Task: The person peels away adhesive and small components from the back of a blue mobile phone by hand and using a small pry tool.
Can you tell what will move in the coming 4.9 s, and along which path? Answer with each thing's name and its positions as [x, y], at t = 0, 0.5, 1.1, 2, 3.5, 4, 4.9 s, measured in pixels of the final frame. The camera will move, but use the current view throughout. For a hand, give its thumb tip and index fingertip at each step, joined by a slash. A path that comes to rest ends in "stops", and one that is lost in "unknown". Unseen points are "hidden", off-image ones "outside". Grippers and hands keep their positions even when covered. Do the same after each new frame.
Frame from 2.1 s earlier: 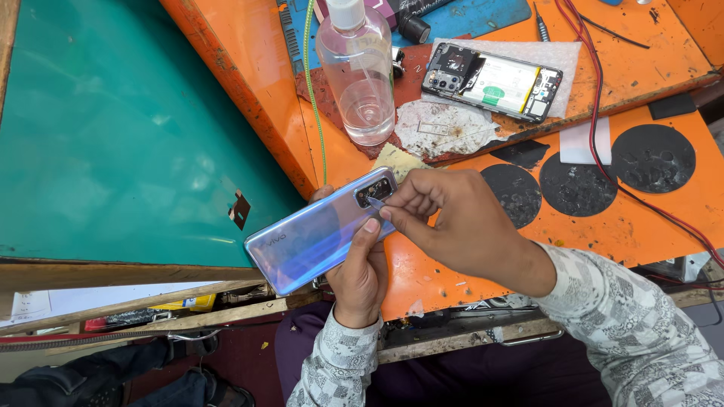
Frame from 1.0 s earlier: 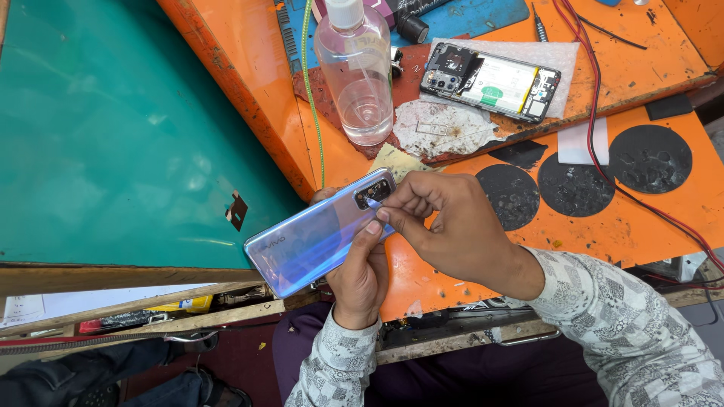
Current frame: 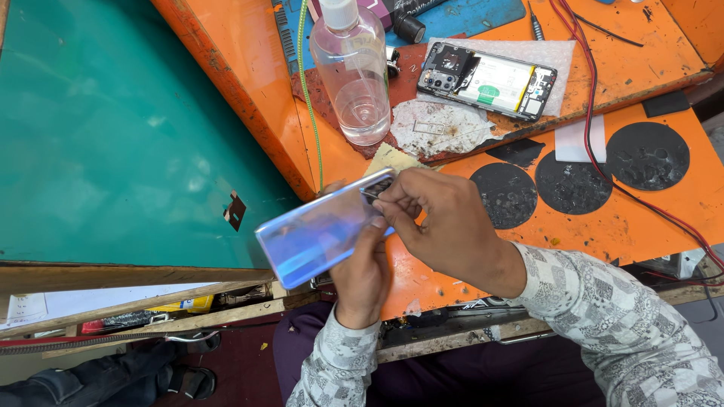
small metal pry blade: [371, 196] [392, 194] [382, 201] [382, 197] [401, 179] [396, 188] [395, 198]
left hand: [378, 223]/[341, 184] [374, 226]/[334, 186] [377, 227]/[336, 188] [380, 228]/[341, 189] [360, 214]/[348, 192] [364, 216]/[352, 193] [369, 215]/[357, 194]
right hand: [381, 205]/[393, 203] [401, 199]/[407, 191] [396, 211]/[397, 207] [391, 203]/[397, 191] [411, 183]/[407, 172] [401, 195]/[401, 183] [404, 203]/[404, 192]

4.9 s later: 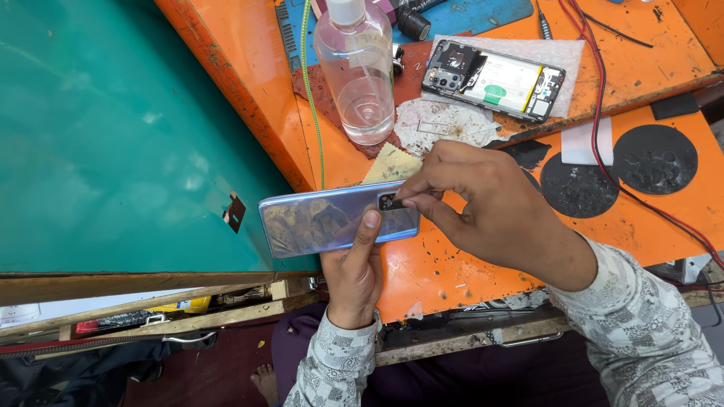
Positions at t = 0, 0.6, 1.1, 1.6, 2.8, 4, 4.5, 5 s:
blue Vivo phone back cover: [338, 219] [337, 222] [341, 222] [340, 222] [349, 220] [353, 223] [352, 220] [350, 214]
small metal pry blade: [399, 201] [399, 197] [404, 202] [401, 204] [409, 209] [412, 214] [412, 213] [400, 211]
left hand: [371, 217]/[359, 195] [370, 218]/[357, 193] [375, 220]/[366, 194] [374, 219]/[360, 192] [383, 222]/[373, 196] [388, 226]/[385, 208] [385, 223]/[376, 201] [379, 219]/[370, 193]
right hand: [408, 207]/[408, 196] [407, 203]/[407, 188] [412, 201]/[418, 196] [407, 206]/[412, 196] [416, 215]/[421, 203] [423, 217]/[424, 209] [423, 215]/[416, 206] [408, 216]/[411, 204]

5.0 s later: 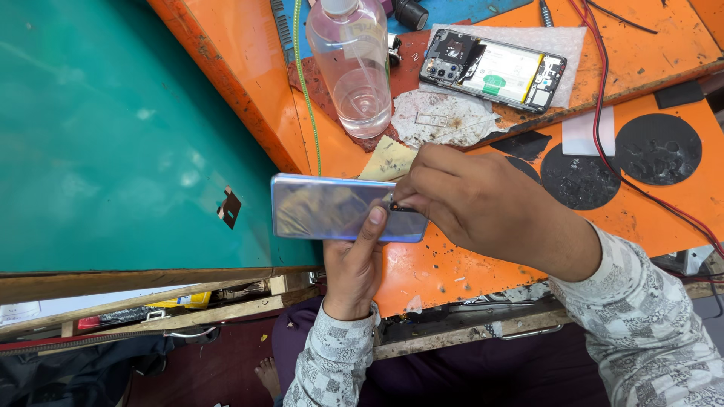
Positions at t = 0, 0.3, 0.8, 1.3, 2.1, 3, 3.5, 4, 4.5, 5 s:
blue Vivo phone back cover: [348, 209] [347, 209] [346, 208] [344, 211] [345, 163] [359, 152] [378, 158] [372, 156] [392, 163] [389, 163]
small metal pry blade: [397, 205] [397, 198] [404, 197] [411, 195] [408, 185] [401, 203] [409, 210] [401, 207] [408, 210] [409, 213]
left hand: [377, 214]/[368, 188] [374, 212]/[363, 185] [376, 210]/[364, 187] [381, 217]/[375, 197] [382, 228]/[361, 183] [368, 209]/[363, 181] [378, 206]/[380, 186] [377, 205]/[377, 184] [387, 209]/[383, 184] [384, 207]/[383, 181]
right hand: [406, 210]/[408, 197] [406, 206]/[409, 193] [422, 223]/[415, 213] [424, 203]/[426, 191] [417, 191]/[410, 183] [411, 205]/[410, 196] [422, 211]/[416, 200] [413, 214]/[413, 204] stops

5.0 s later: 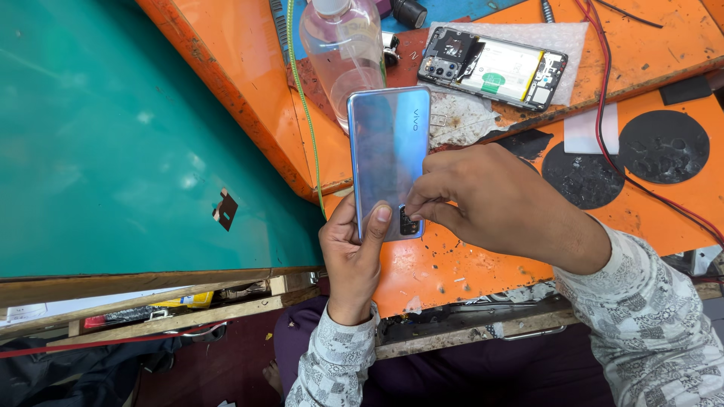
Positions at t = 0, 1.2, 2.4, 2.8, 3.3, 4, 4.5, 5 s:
blue Vivo phone back cover: [389, 164] [365, 158] [357, 156] [354, 156] [360, 159] [379, 166] stops
small metal pry blade: [409, 216] [403, 217] [401, 201] [394, 202] [395, 204] [399, 217] stops
left hand: [385, 209]/[384, 182] [371, 206]/[370, 183] [364, 204]/[365, 182] [362, 203]/[362, 182] [369, 205]/[366, 184] [379, 209]/[378, 191] [378, 208]/[374, 186] [376, 209]/[374, 184]
right hand: [418, 218]/[418, 208] [409, 227]/[421, 207] [412, 208]/[409, 191] [403, 203]/[403, 190] [402, 206]/[402, 193] [406, 218]/[404, 207] stops

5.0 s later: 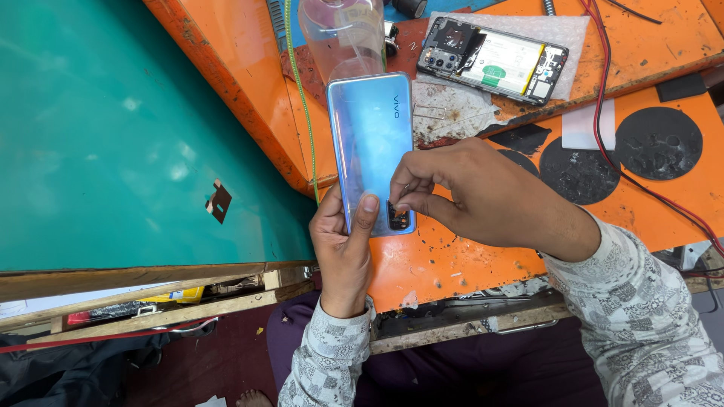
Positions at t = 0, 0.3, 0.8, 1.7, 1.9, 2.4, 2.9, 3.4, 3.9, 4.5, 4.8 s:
blue Vivo phone back cover: [372, 155] [373, 155] [373, 155] [361, 157] [371, 156] [382, 160] [376, 159] [368, 156] [362, 156] [355, 155] [355, 155]
small metal pry blade: [395, 207] [396, 208] [396, 207] [394, 205] [397, 199] [394, 207] [400, 224] [400, 215] [397, 211] [399, 205] [394, 206]
left hand: [372, 200]/[370, 174] [373, 200]/[369, 175] [374, 201]/[370, 174] [366, 203]/[363, 181] [374, 203]/[371, 181] [379, 203]/[375, 181] [375, 202]/[374, 182] [370, 199]/[368, 182] [368, 199]/[366, 187] stops
right hand: [400, 209]/[402, 197] [402, 209]/[405, 197] [402, 209]/[405, 197] [402, 207]/[407, 195] [408, 200]/[405, 193] [401, 207]/[399, 198] [410, 230]/[408, 218] [411, 222]/[409, 206] [410, 215]/[406, 202] [410, 211]/[407, 195] [404, 213]/[402, 198]

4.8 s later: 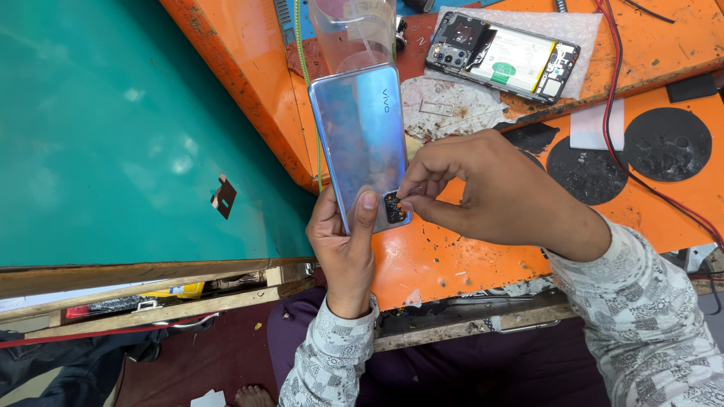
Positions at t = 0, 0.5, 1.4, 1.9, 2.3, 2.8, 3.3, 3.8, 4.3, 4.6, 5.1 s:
blue Vivo phone back cover: [361, 150] [358, 150] [374, 154] [346, 150] [327, 157] [347, 157] [369, 162] [365, 164] [375, 166] stops
small metal pry blade: [399, 202] [403, 197] [401, 203] [397, 202] [391, 207] [388, 208] [393, 215] [393, 227] [390, 223] stops
left hand: [371, 196]/[367, 183] [367, 197]/[365, 179] [378, 197]/[376, 184] [360, 201]/[354, 185] [357, 201]/[339, 198] [367, 201]/[353, 198] [378, 202]/[364, 199] [373, 200]/[361, 197] [381, 203]/[367, 205] stops
right hand: [410, 209]/[407, 194] [414, 201]/[410, 187] [411, 205]/[405, 195] [403, 209]/[401, 199] [403, 213]/[403, 198] [399, 213]/[391, 195] [404, 216]/[400, 207] [404, 228]/[400, 219] stops

